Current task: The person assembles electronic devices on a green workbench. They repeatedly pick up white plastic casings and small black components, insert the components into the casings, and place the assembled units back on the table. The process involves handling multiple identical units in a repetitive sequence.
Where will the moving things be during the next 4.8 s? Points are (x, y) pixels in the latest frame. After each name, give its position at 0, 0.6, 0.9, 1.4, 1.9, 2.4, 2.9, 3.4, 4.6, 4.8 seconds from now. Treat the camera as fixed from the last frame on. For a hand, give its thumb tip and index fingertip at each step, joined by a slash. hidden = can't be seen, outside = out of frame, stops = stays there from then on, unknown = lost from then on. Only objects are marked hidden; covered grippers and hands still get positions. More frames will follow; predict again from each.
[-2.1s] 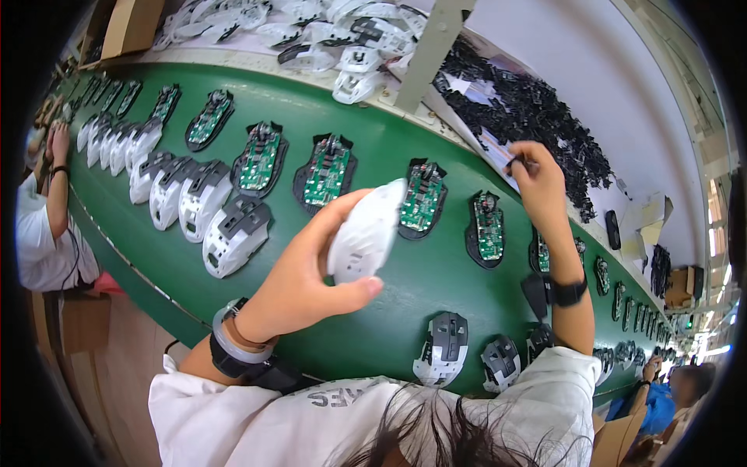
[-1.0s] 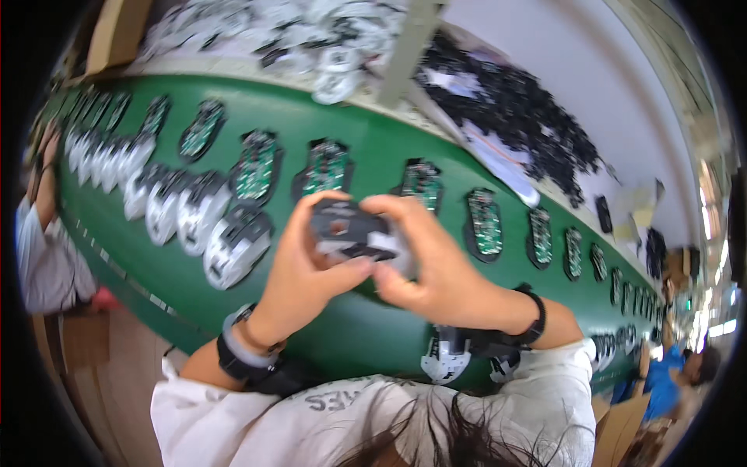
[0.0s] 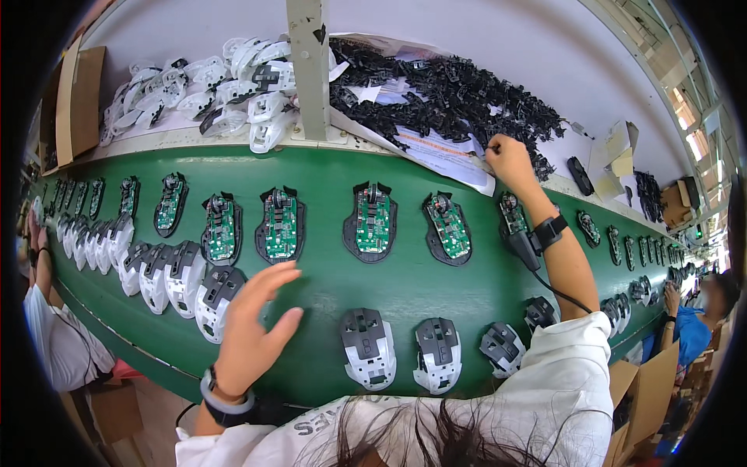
white and grey mouse casing: (217, 301) (261, 296) (280, 278) (275, 276) (256, 295) (254, 294) (266, 290) (268, 273) (247, 283) (262, 292)
small black plastic insert: (495, 147) (403, 202) (301, 266) (277, 272) (266, 288) (266, 293) (265, 298) hidden hidden hidden
black side button piece: hidden hidden hidden hidden hidden hidden hidden (414, 121) (260, 301) (273, 314)
left hand: (295, 317)/(293, 275) (235, 285)/(260, 261) (241, 268)/(297, 237) (281, 291)/(282, 242) (276, 300)/(279, 262) (278, 304)/(285, 273) (236, 318)/(275, 249) (257, 310)/(265, 247) (264, 312)/(219, 238) (277, 324)/(246, 260)
right hand: (490, 152)/(490, 146) (421, 213)/(422, 194) (322, 277)/(311, 262) (327, 296)/(302, 267) (296, 292)/(253, 275) (290, 321)/(270, 307) (388, 98)/(388, 93) (416, 125)/(411, 116) (277, 317)/(253, 251) (287, 330)/(272, 264)

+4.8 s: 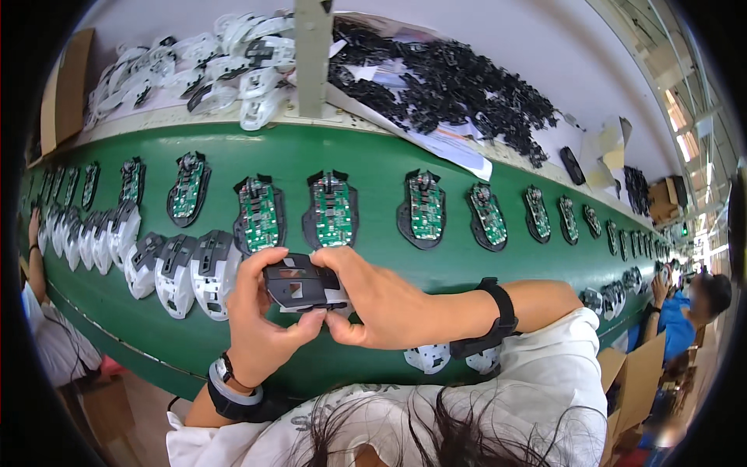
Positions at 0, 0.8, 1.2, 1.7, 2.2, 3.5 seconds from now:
white and grey mouse casing: (303, 284) (366, 360) stops
white and grey mouse casing: (214, 273) (214, 273) (225, 274) (275, 259) (257, 267) (265, 278)
small black plastic insert: hidden hidden (470, 148) (297, 264) (275, 263) (270, 269)
left hand: (318, 316)/(283, 250) (293, 316)/(298, 275) (241, 305)/(233, 265) (234, 238)/(283, 213) (274, 281)/(273, 230) (258, 291)/(260, 243)
right hand: (328, 321)/(314, 253) (492, 142)/(487, 133) (472, 156)/(464, 151) (325, 282)/(313, 259) (307, 274)/(299, 258) (282, 288)/(292, 258)

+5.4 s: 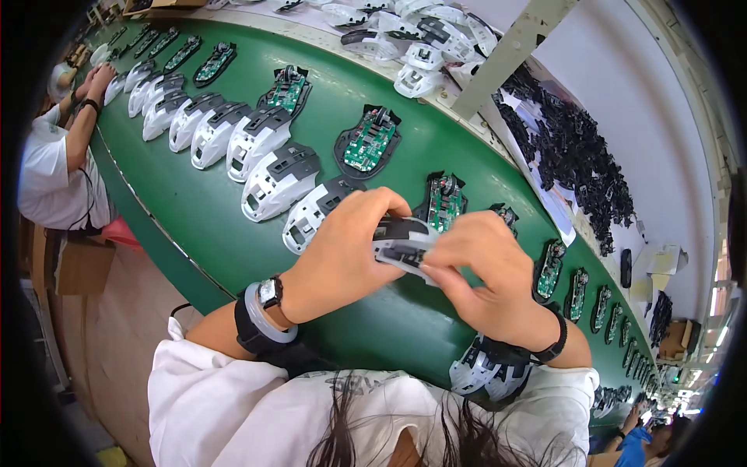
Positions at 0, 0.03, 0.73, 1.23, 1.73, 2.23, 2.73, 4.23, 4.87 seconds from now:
white and grey mouse casing: (406, 245) (406, 243) (412, 235) (401, 233) (442, 334) stops
white and grey mouse casing: (315, 214) (315, 214) (315, 214) (315, 214) (315, 214) (335, 224) (419, 230) (377, 258) (376, 224)
small black plastic insert: hidden hidden hidden hidden hidden (615, 240) (432, 227) (379, 259) hidden
black side button piece: (405, 253) (407, 254) (418, 227) (392, 242) hidden hidden hidden hidden hidden
left hand: (400, 261)/(402, 213) (398, 258)/(400, 213) (403, 255)/(397, 162) (398, 251)/(390, 173) (408, 311)/(447, 269) (315, 266)/(331, 214) (387, 180)/(435, 202) (364, 260)/(402, 229) (365, 260)/(401, 198)
right hand: (430, 271)/(434, 261) (432, 272)/(437, 263) (415, 246)/(420, 201) (395, 268)/(401, 193) (617, 235)/(621, 227) (613, 245)/(618, 245) (454, 242)/(463, 226) (548, 152)/(551, 144) (508, 153)/(513, 144)

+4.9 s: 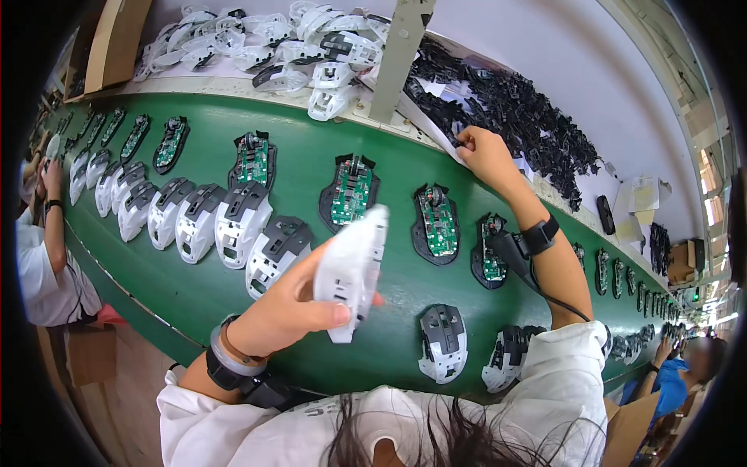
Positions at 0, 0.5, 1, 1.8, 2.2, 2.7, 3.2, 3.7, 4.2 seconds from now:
white and grey mouse casing: (351, 272) (350, 260) (333, 259) (328, 256) (338, 263) (318, 251) (375, 345) (403, 361) (403, 361)
white and grey mouse casing: (278, 255) (278, 255) (278, 255) (278, 255) (278, 255) (278, 255) (278, 255) (278, 255) (295, 258)
black side button piece: (459, 142) (469, 175) (378, 204) (366, 263) (359, 273) (340, 264) hidden hidden hidden
left hand: (350, 311)/(368, 238) (349, 279)/(349, 227) (344, 279)/(348, 224) (340, 296)/(348, 220) (353, 306)/(350, 226) (336, 283)/(303, 205) (348, 367)/(386, 300) (262, 265)/(265, 241) (298, 298)/(304, 247)
right hand: (460, 153)/(463, 142) (463, 192)/(463, 167) (402, 224)/(382, 208) (369, 281)/(364, 254) (362, 282)/(377, 235) (350, 282)/(344, 222) (409, 311)/(405, 269) (572, 204)/(571, 195) (572, 203)/(572, 195)

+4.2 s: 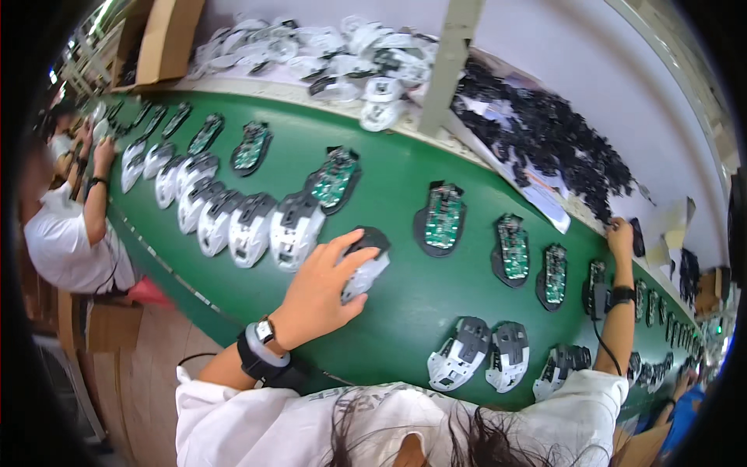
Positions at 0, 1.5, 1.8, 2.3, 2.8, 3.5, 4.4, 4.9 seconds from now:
white and grey mouse casing: (364, 263) (369, 250) (362, 247) (363, 252) (357, 255) (321, 245) (327, 252) (334, 253)
small black plastic insert: (610, 223) (371, 248) (362, 244) (360, 246) (357, 250) hidden (315, 255) hidden
left hand: (361, 300)/(374, 253) (359, 259)/(365, 210) (356, 263)/(360, 216) (350, 262)/(357, 225) (343, 260)/(353, 224) (333, 256)/(334, 213) (302, 266)/(355, 226) (330, 301)/(338, 222)
right hand: (610, 227)/(611, 220) (388, 261)/(397, 252) (383, 258)/(385, 246) (383, 270)/(384, 253) (375, 266)/(372, 222) (345, 265)/(318, 247) (528, 169)/(524, 158) (517, 177)/(505, 162)

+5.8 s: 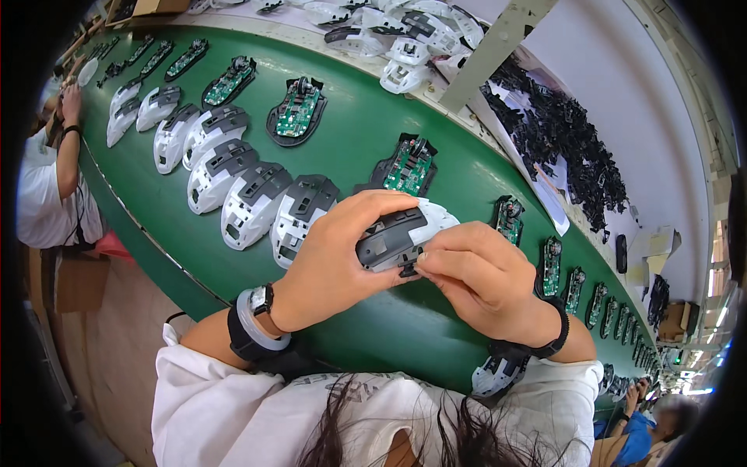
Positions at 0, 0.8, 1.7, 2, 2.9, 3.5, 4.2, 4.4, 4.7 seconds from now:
white and grey mouse casing: (403, 235) (394, 225) (386, 226) (429, 275) (482, 325) stops
white and grey mouse casing: (373, 218) (373, 218) (373, 218) (373, 218) (328, 232) outside outside stops
black side button piece: (410, 269) (416, 238) (397, 241) hidden hidden hidden hidden hidden hidden
left hand: (401, 264)/(412, 199) (407, 259)/(399, 188) (396, 259)/(367, 158) (407, 325)/(414, 198) (329, 275)/(349, 244) outside (293, 96)/(310, 18) (273, 232)/(294, 165) (298, 259)/(310, 210)
right hand: (428, 274)/(425, 259) (430, 241)/(437, 228) (410, 261)/(403, 188) (444, 312)/(463, 227) (484, 309)/(501, 264) (476, 293)/(490, 252) (573, 138)/(578, 129) (581, 171)/(588, 161) (550, 171)/(551, 157)

